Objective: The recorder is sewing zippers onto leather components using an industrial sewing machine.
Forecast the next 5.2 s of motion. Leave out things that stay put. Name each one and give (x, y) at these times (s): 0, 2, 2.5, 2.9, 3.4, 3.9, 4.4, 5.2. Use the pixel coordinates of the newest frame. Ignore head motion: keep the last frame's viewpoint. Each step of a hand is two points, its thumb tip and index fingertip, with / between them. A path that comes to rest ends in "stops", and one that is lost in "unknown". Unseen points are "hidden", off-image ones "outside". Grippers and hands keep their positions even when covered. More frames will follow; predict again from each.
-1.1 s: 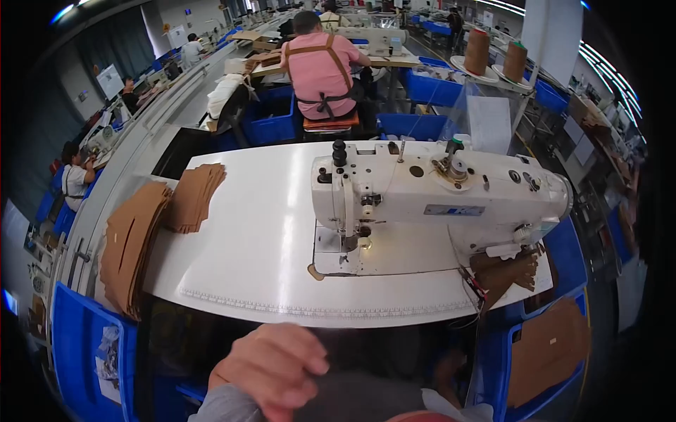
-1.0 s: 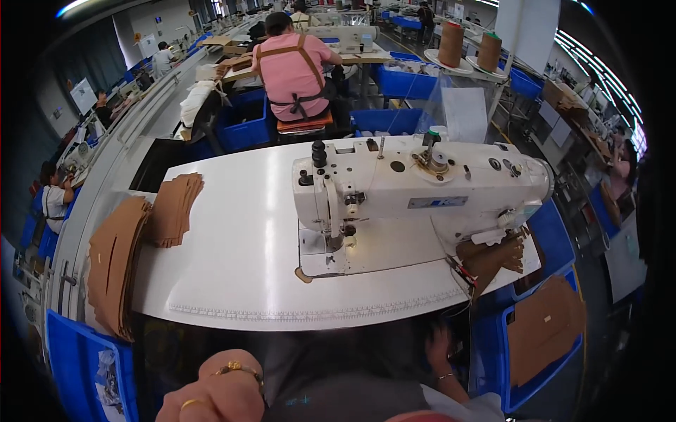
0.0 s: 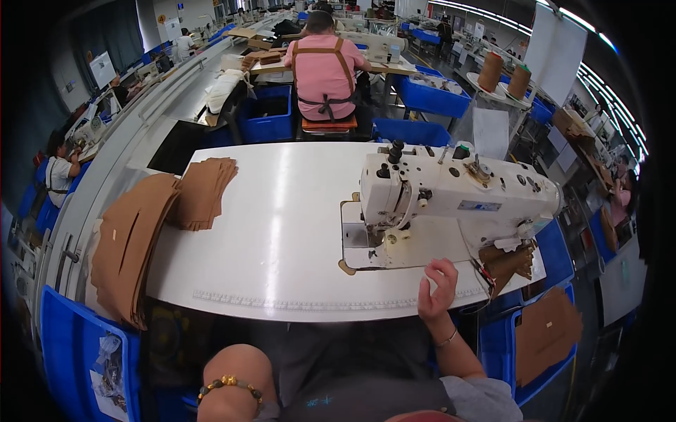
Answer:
small rectangular brown leather piece: (203, 191) (258, 225) (371, 291) (377, 290) (377, 290) (387, 289) (386, 289) (382, 289)
right hand: (422, 279)/(426, 270) (391, 275)/(395, 270) (385, 279)/(386, 265) (376, 274)/(373, 258) (378, 276)/(375, 254) (379, 281)/(378, 259) (378, 277)/(375, 255) (380, 264)/(377, 250)

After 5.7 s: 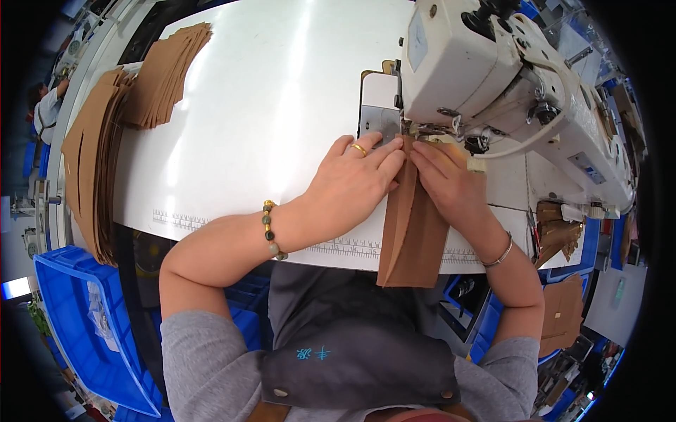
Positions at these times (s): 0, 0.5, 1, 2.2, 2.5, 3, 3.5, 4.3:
small rectangular brown leather piece: (415, 219) (419, 216) (418, 213) (419, 204) (420, 204) (417, 208) (406, 201) (405, 201)
left hand: (387, 184)/(397, 153) (397, 195)/(401, 148) (391, 198)/(399, 159) (394, 185)/(399, 149) (395, 199)/(400, 151) (394, 217)/(400, 149) (380, 206)/(389, 144) (381, 206)/(391, 145)
right hand: (426, 173)/(416, 152) (426, 173)/(414, 150) (425, 171)/(412, 148) (392, 272)/(392, 271) (392, 276)/(390, 273) (389, 275)/(390, 274) (545, 251)/(548, 245) (566, 242)/(566, 241)

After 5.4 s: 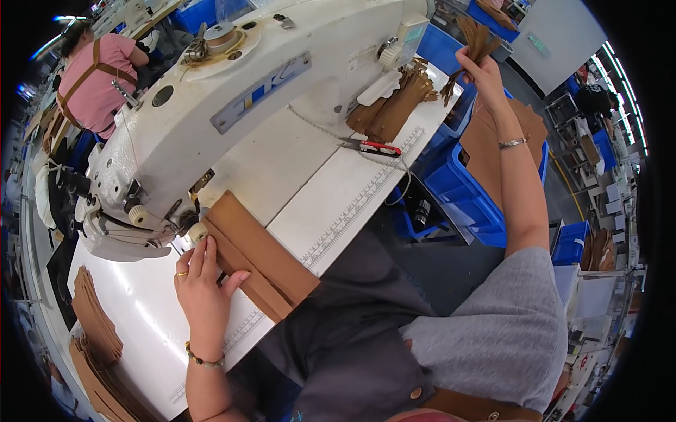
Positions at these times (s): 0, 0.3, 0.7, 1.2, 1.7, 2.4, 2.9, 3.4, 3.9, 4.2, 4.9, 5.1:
small rectangular brown leather piece: (258, 254) (258, 255) (257, 256) (259, 255) (267, 257) (273, 256) (276, 256) (276, 255) (283, 257) (284, 256) (279, 257) (277, 255)
brown zipper with gold teeth: hidden hidden hidden hidden (329, 211) (255, 265) (258, 265) (258, 265) (265, 266) (263, 266) (260, 265) (258, 262)
bunch of brown zippers: (472, 51) (396, 110) stops
right hand: (455, 55)/(455, 53) (419, 96)/(400, 83) (414, 108)/(399, 93) (430, 90)/(418, 81) (346, 207)/(324, 195) (255, 248)/(230, 247) (252, 248)/(228, 244) (254, 247)/(230, 241) (270, 253)/(236, 244) (270, 254)/(229, 241) (271, 251)/(228, 235) (268, 247)/(226, 232)

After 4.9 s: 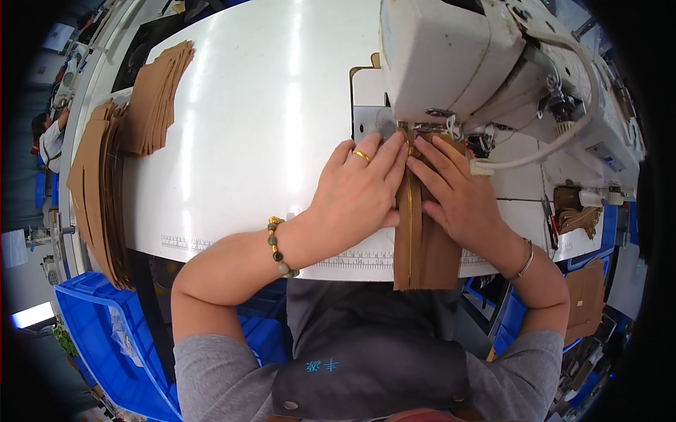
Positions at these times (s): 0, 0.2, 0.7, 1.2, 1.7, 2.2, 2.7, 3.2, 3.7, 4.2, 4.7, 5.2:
small rectangular brown leather piece: (434, 226) (434, 223) (434, 223) (436, 224) (437, 204) (436, 203) (438, 202) (437, 203) (437, 225) (434, 222) (432, 210) (431, 213)
left hand: (389, 207)/(401, 148) (391, 203)/(402, 144) (392, 203)/(402, 143) (388, 206)/(410, 157) (385, 208)/(415, 181) (381, 237)/(405, 211) (392, 239)/(410, 215) (387, 246)/(411, 215) (386, 251)/(411, 217) (387, 279)/(405, 252) (403, 288)/(403, 254) (178, 199)/(161, 188)

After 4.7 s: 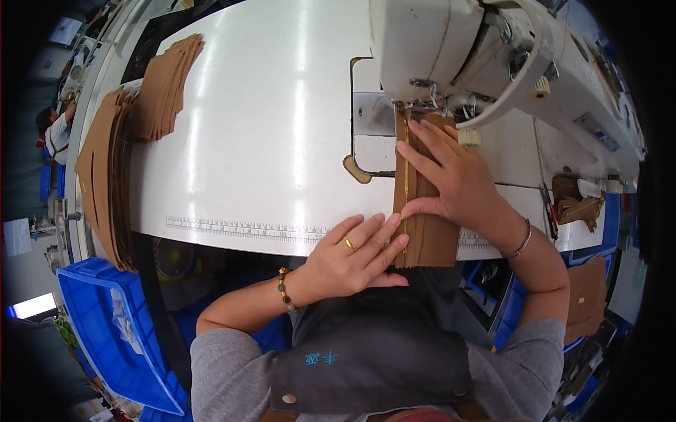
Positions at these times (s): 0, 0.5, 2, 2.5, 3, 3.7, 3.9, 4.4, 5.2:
small rectangular brown leather piece: (429, 193) (429, 197) (429, 227) (442, 240) (441, 240) (443, 237) (443, 240) (440, 245) hidden
brown zipper with gold teeth: (407, 188) (411, 186) (404, 241) hidden hidden (402, 196) (402, 199) (399, 190) (408, 184)
large brown leather panel with slit: (97, 177) (97, 177) (336, 231) (363, 223) (359, 222) (364, 224) (364, 224) (362, 206) (372, 196)
left hand: (401, 272)/(401, 236) (184, 180)/(168, 169) (371, 280)/(395, 219) (391, 200)/(395, 152) (388, 183)/(397, 136) (396, 161)/(402, 127) (395, 162)/(402, 126) (384, 133)/(389, 111) (387, 156)/(388, 117)
right hand: (404, 212)/(403, 147) (410, 210)/(409, 141) (403, 203)/(407, 144) (411, 192)/(407, 146) (411, 196)/(403, 148) (410, 194)/(407, 142) (410, 200)/(408, 146) (410, 204)/(407, 147) (414, 199)/(405, 146)

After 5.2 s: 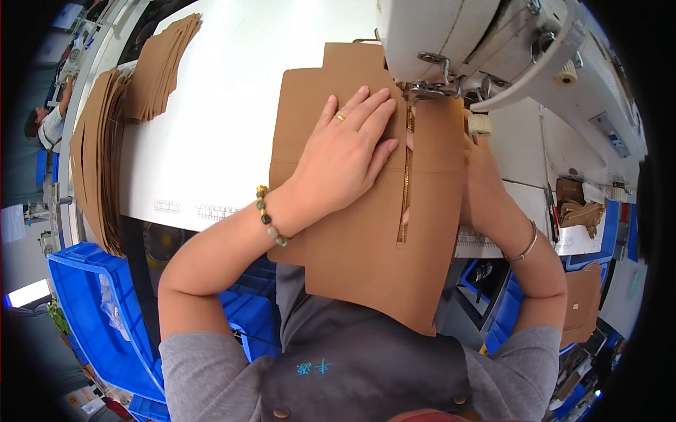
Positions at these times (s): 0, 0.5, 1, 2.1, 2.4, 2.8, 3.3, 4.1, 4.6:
left hand: (388, 142)/(390, 102) (389, 152)/(399, 118) (390, 154)/(403, 121) (391, 148)/(403, 116) stops
right hand: (413, 190)/(407, 134) (407, 196)/(410, 139) (411, 194)/(411, 138) (418, 185)/(409, 139) (420, 179)/(408, 138) (421, 178)/(409, 137) (423, 183)/(409, 135) (411, 172)/(416, 120) (411, 172)/(417, 116)

